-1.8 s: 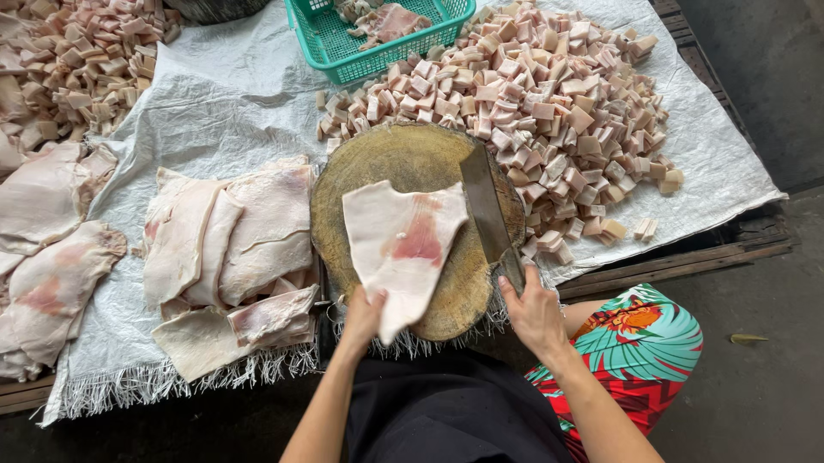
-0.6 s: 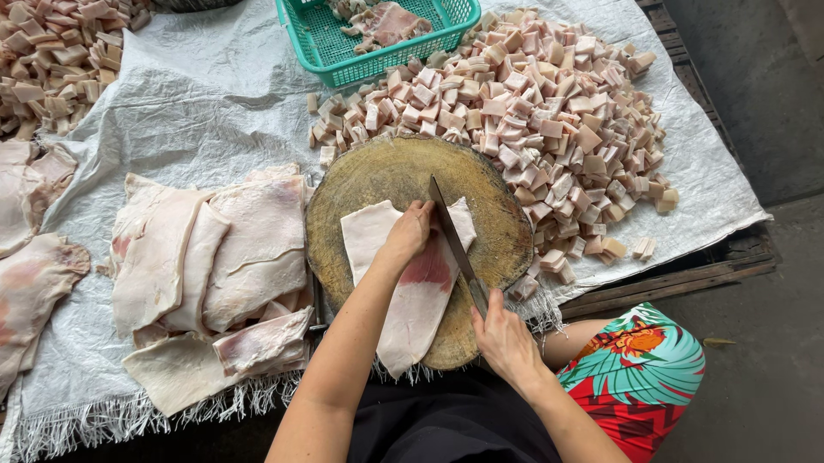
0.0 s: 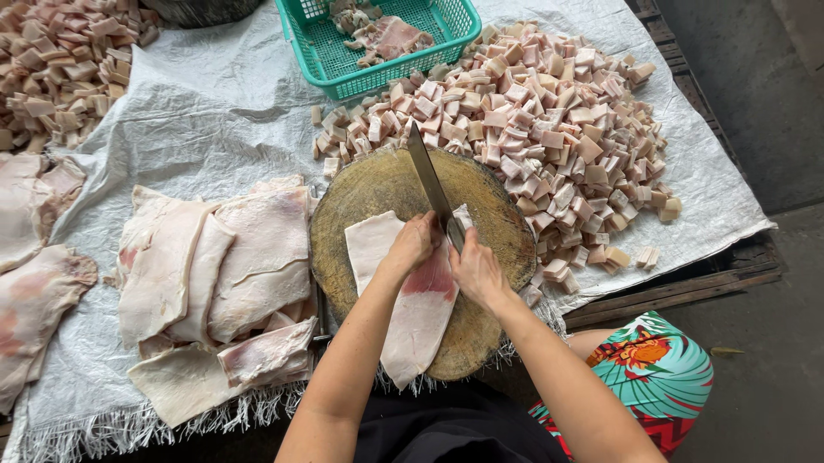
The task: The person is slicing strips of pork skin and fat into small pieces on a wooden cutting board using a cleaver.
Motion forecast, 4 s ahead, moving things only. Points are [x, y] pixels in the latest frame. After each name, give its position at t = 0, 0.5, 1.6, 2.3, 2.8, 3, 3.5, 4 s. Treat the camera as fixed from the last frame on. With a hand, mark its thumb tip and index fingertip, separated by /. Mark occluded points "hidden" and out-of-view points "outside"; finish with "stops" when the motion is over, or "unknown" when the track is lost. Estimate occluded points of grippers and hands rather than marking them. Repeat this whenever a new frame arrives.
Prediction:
steel cleaver: [434, 186] [476, 172] [462, 244] [523, 235] [511, 252] [461, 252] [404, 272] [514, 255]
small pork skin corner piece: hidden [451, 238] [466, 231] [460, 229] [473, 230] [401, 258] [272, 334] [269, 340]
left hand: [434, 238]/[435, 214] [436, 254]/[433, 243] [428, 242]/[430, 227] [451, 232]/[435, 224] [466, 239]/[466, 224] [391, 268]/[393, 251] [257, 325]/[249, 314] [393, 266]/[374, 258]
right hand: [454, 246]/[468, 239] [496, 248]/[504, 243] [482, 320]/[501, 300] [529, 316]/[538, 306] [520, 322]/[532, 308] [487, 331]/[493, 313] [443, 341]/[448, 325] [521, 325]/[540, 314]

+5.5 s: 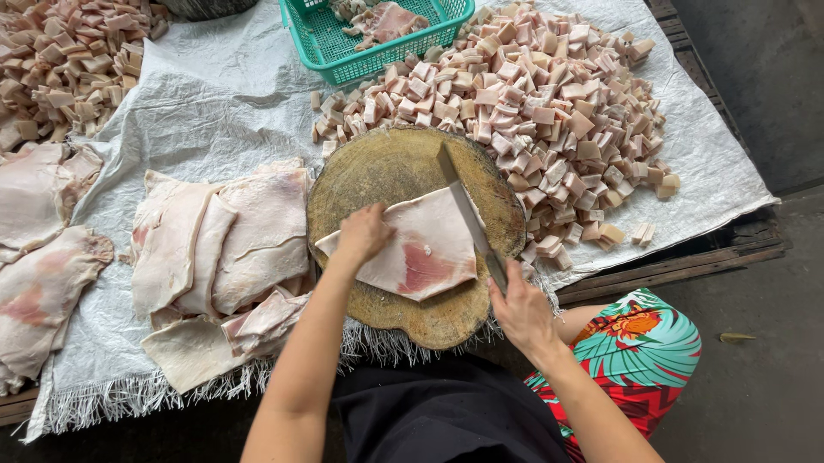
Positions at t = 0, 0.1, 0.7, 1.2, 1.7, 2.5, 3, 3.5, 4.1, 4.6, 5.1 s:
steel cleaver: [470, 216] [466, 224] [454, 205] [441, 161] [487, 167] [445, 225] [482, 143] [421, 189] [449, 212] [462, 197] [462, 241]
pork skin slab with red patch: [412, 247] [413, 247] [410, 249] [409, 256] [404, 258] [404, 255] [407, 255] [397, 258] [396, 247] [396, 257] [396, 248]
left hand: [398, 229]/[382, 208] [419, 222]/[403, 199] [427, 221]/[415, 199] [427, 230]/[436, 205] [426, 245]/[430, 231] [407, 216]/[402, 206] [410, 220]/[405, 211] [410, 227]/[411, 211] [398, 207]/[403, 203] [391, 241]/[404, 231] [384, 218]/[388, 203]
right hand: [493, 282]/[506, 265] [487, 281]/[503, 263] [474, 262]/[489, 253] [462, 223]/[474, 219] [508, 268]/[522, 252] [469, 289]/[483, 276] [470, 280]/[490, 257] [446, 248]/[460, 243] [480, 286]/[494, 275] [478, 296]/[494, 278] [494, 306]/[505, 297]

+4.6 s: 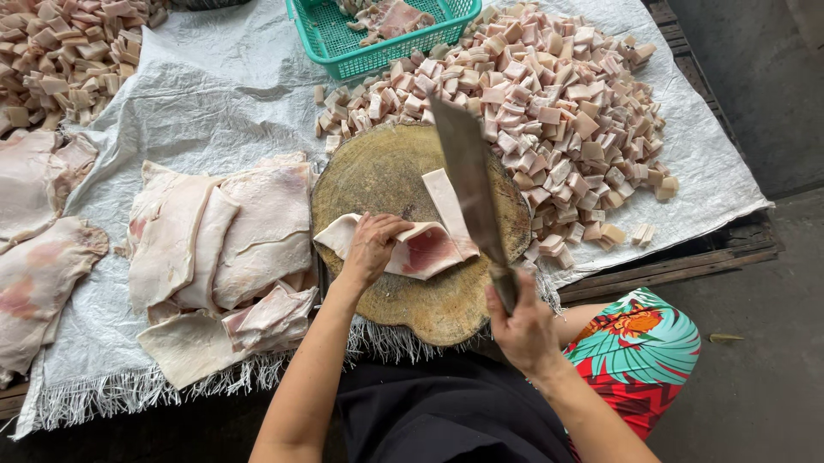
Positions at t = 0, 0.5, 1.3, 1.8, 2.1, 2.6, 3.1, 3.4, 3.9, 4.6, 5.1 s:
steel cleaver: [474, 190] [470, 235] [421, 166] [415, 209] [405, 163] [444, 252] [441, 241] [454, 235] [417, 241] [403, 228] [422, 192]
left hand: [398, 234]/[412, 224] [391, 210]/[395, 195] [393, 211]/[383, 200] [394, 211]/[394, 197] [386, 222]/[394, 206] [378, 247]/[386, 234] [376, 249]/[386, 236] [368, 223]/[373, 217] [378, 219]/[370, 221] [384, 231]/[377, 225] [379, 255]/[388, 240]
right hand: [488, 289]/[504, 271] [500, 299]/[511, 291] [460, 269]/[473, 247] [444, 265]/[456, 260] [433, 223]/[445, 224] [474, 312]/[488, 292] [467, 300]/[485, 289] [486, 300]/[496, 298] [451, 300]/[462, 289] [431, 288]/[449, 274] [452, 258]/[459, 248]

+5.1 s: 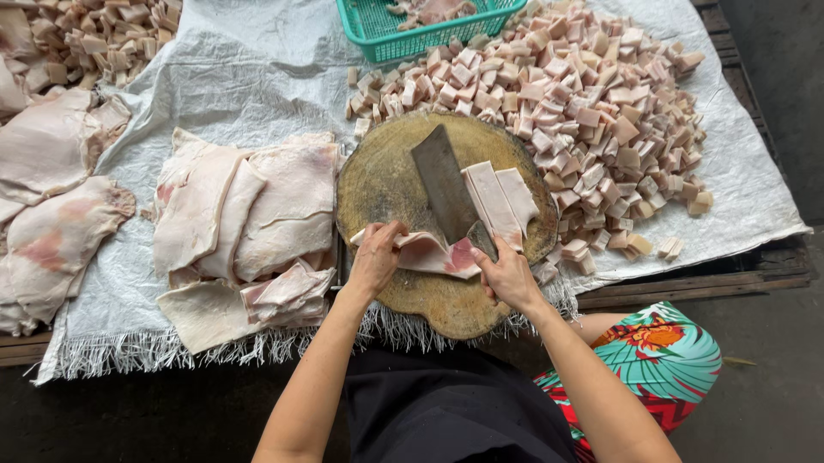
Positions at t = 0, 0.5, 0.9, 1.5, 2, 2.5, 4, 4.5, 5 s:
steel cleaver: [447, 188] [468, 208] [464, 240] [485, 201] [458, 269] [426, 223] [421, 217] [396, 173] [432, 203]
pork skin slab with red patch: [418, 253] [415, 259] [413, 260] [414, 258] [415, 258] [411, 259] [412, 230] [405, 234] [413, 251]
left hand: [398, 248]/[408, 234] [395, 263]/[407, 244] [389, 262]/[404, 248] [391, 268]/[409, 251] [387, 249]/[405, 234] [386, 264]/[402, 250] [392, 220]/[388, 210] [401, 225]/[401, 211] [388, 249]/[398, 238]
right hand: [473, 256]/[480, 247] [491, 309]/[504, 290] [494, 306]/[500, 304] [498, 309]/[511, 290] [491, 333]/[508, 325] [451, 280]/[467, 273] [443, 277]/[458, 262] [425, 227]/[438, 222] [464, 274]/[477, 260]

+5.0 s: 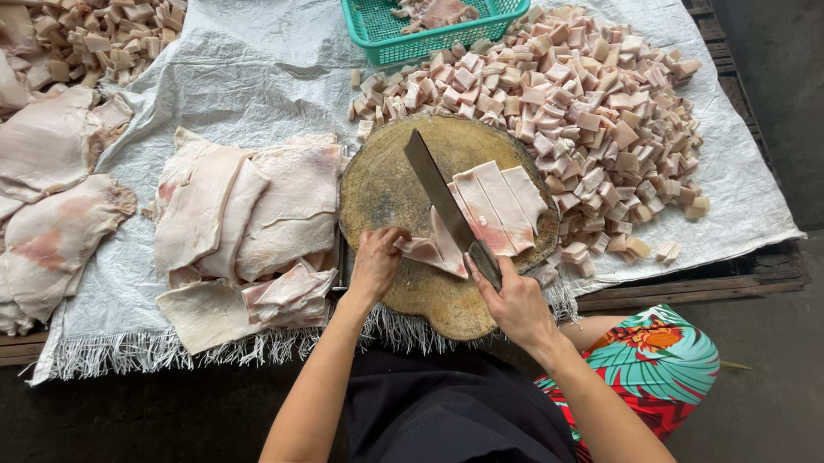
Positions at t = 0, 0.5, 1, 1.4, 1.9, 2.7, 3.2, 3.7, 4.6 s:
steel cleaver: [444, 203] [443, 241] [452, 234] [409, 217] [415, 208] [548, 218] [449, 245] [512, 218] [517, 212]
pork skin slab with red patch: [422, 251] [409, 264] [412, 245] [412, 245] [413, 268] [474, 222] [406, 248] [399, 253] [395, 244]
short tapered pork skin strip: [525, 194] [525, 194] [525, 194] [525, 194] [525, 194] [524, 195] [452, 203] [381, 211] [465, 223]
left hand: [398, 248]/[408, 237] [387, 262]/[398, 248] [395, 222]/[391, 205] [368, 230]/[363, 214] [407, 268]/[407, 256] [434, 235]/[422, 235] [367, 241]/[358, 233] [386, 226]/[378, 226] [459, 221]/[457, 213]
right hand: [476, 275]/[488, 261] [469, 307]/[483, 300] [483, 308]/[494, 299] [440, 294]/[453, 281] [446, 265]/[450, 261] [555, 277]/[572, 269] [469, 312]/[481, 301] [523, 296]/[535, 287] [531, 285]/[543, 274]

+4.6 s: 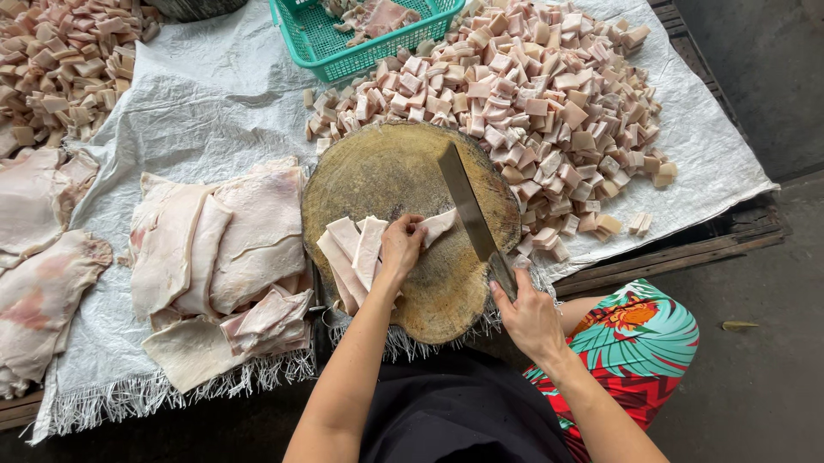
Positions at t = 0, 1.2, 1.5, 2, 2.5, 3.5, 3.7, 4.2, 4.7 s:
steel cleaver: [471, 212] [432, 218] [472, 209] [511, 215] [503, 218] [504, 220] [494, 218] [462, 214] [463, 153]
short tapered pork skin strip: [435, 226] [436, 226] [428, 239] [460, 201] [383, 149] hidden hidden hidden hidden
long pork skin strip: [369, 250] [369, 250] [369, 250] [369, 250] [369, 250] [453, 213] [442, 229] stops
left hand: [424, 227]/[422, 218] [427, 231]/[420, 223] [427, 237]/[424, 231] [468, 217]/[464, 202] [392, 155]/[388, 149] [425, 215]/[422, 208] [424, 235]/[416, 228] [425, 235]/[415, 228] [428, 236]/[424, 234]
right hand: [494, 283]/[506, 269] [458, 284]/[477, 277] [504, 261]/[499, 270] [520, 284]/[527, 287] [513, 285]/[530, 282] [512, 286]/[524, 280] [510, 279]/[525, 275] [484, 269]/[503, 264] [488, 260]/[503, 247]

